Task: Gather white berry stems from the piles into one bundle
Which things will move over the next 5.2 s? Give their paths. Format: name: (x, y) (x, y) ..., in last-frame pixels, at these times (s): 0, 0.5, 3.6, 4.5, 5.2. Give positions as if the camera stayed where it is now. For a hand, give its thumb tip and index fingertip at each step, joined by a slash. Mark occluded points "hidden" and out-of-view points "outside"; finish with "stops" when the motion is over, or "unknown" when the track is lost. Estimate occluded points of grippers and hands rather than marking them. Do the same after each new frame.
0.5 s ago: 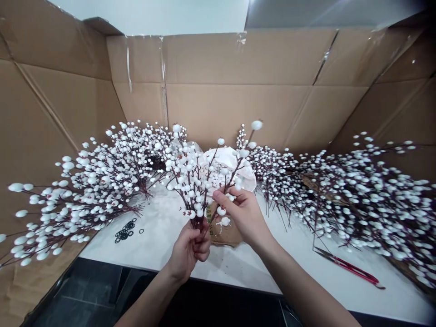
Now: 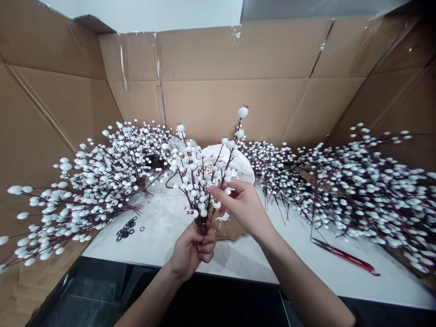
left hand: (206, 238)/(206, 228) (209, 228)/(211, 228) (201, 224)/(211, 225) (204, 226)/(216, 229) unknown
right hand: (208, 186)/(217, 198) (205, 192)/(219, 203) (211, 244)/(203, 238) (214, 231)/(211, 218) (211, 226)/(212, 217)

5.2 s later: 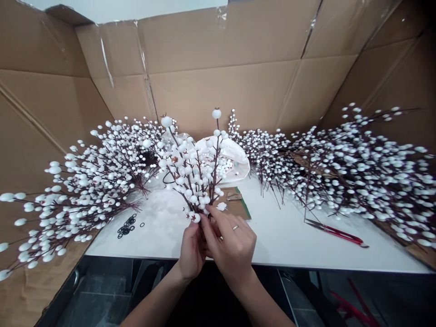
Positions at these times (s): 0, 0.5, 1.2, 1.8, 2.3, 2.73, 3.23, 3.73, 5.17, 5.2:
bundle of white berry stems: (193, 178) (193, 177) (202, 180) (208, 180) (198, 185) (197, 181) stops
right hand: (205, 216)/(205, 207) (206, 217)/(206, 204) (212, 219)/(210, 203) (218, 223)/(211, 213) (217, 235)/(210, 229) (204, 240)/(200, 224) (207, 238)/(204, 218) (208, 239)/(207, 218) (219, 220)/(220, 233) (218, 221)/(219, 233)

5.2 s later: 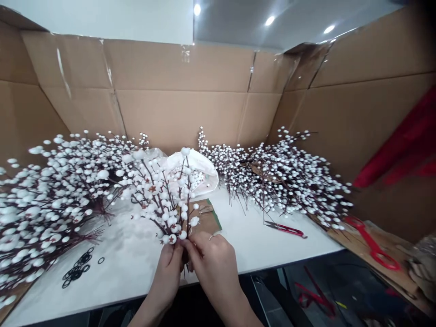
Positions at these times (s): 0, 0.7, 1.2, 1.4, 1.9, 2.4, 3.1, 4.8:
bundle of white berry stems: (166, 200) (149, 198) (149, 198) (148, 197) (147, 197) (148, 196) (153, 199) (154, 207)
white berry stem: hidden hidden hidden hidden (227, 127) (243, 134) (275, 169) hidden
left hand: (185, 237)/(188, 249) (177, 229)/(169, 248) (178, 229)/(168, 244) (178, 228)/(165, 243) (179, 228)/(165, 243) (179, 227)/(166, 244) (178, 225)/(166, 246) (175, 241)/(175, 251)
right hand: (188, 239)/(189, 252) (223, 161)/(229, 161) (217, 159)/(224, 159) (219, 161)/(223, 158) (238, 140)/(237, 139) (259, 142)/(255, 143) (264, 199)/(258, 209) (179, 256)/(177, 244)

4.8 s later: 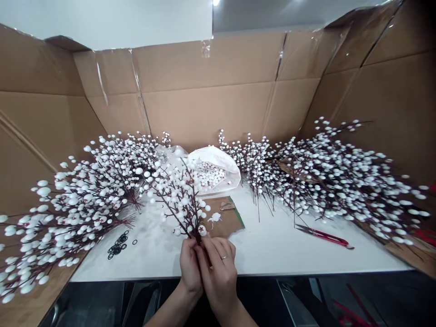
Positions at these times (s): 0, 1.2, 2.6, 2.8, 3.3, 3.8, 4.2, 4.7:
bundle of white berry stems: (178, 200) (181, 199) (148, 204) (134, 205) (135, 204) (148, 205) (157, 200) (157, 200)
white berry stem: hidden hidden hidden hidden hidden (225, 171) (191, 193) hidden
left hand: (199, 233)/(198, 242) (200, 235)/(205, 235) (196, 224)/(188, 248) (188, 222)/(181, 250) (187, 221)/(181, 249) (190, 219)/(185, 245) (191, 227)/(187, 234) (189, 220)/(183, 241)
right hand: (203, 247)/(201, 236) (203, 248)/(198, 245) (257, 171)/(260, 168) (257, 170)/(261, 170) (250, 160)/(255, 161) (230, 210)/(231, 218) (200, 246)/(197, 250) unknown

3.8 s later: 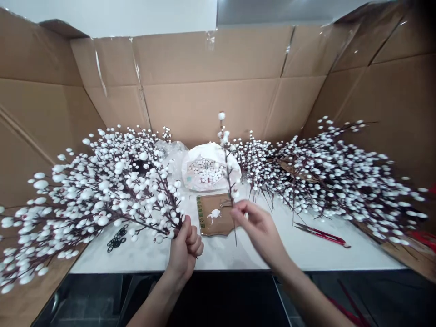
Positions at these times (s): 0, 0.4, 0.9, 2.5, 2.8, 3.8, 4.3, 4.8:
bundle of white berry stems: (149, 200) (157, 196) (157, 195) (168, 192) (163, 192) (174, 202) (186, 198) (204, 196)
white berry stem: (228, 168) (191, 189) hidden hidden hidden hidden hidden hidden
white berry sprig: hidden hidden hidden (313, 176) (324, 194) (295, 195) (309, 204) (284, 194)
left hand: (191, 215)/(185, 241) (191, 223)/(187, 230) (190, 216)/(183, 237) (197, 222)/(188, 241) (193, 218)/(185, 238) (212, 221)/(205, 247) (218, 223)/(220, 252) (241, 243)/(222, 244)
right hand: (232, 207)/(232, 215) (200, 242)/(197, 246) unknown

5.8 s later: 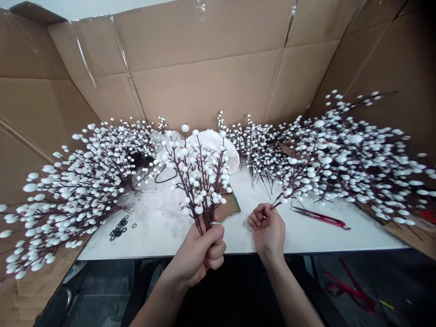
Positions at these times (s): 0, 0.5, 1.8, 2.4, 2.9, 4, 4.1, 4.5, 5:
bundle of white berry stems: (199, 182) (197, 182) (190, 180) (174, 183) hidden (174, 185) (172, 185) (172, 187) (182, 184)
white berry sprig: (300, 182) (299, 181) (300, 183) (250, 159) (191, 178) (199, 180) (201, 181) (216, 172) (213, 177)
left hand: (226, 222)/(216, 224) (223, 221)/(218, 223) (211, 227)/(208, 232) (210, 211)/(206, 213) unknown
right hand: (263, 205)/(262, 212) (263, 205)/(262, 213) (263, 207)/(262, 213) (227, 216)/(217, 204) (205, 230)/(203, 229) (215, 222)/(214, 229) (219, 222)/(217, 228) (221, 216)/(219, 219) (212, 212)/(210, 216)

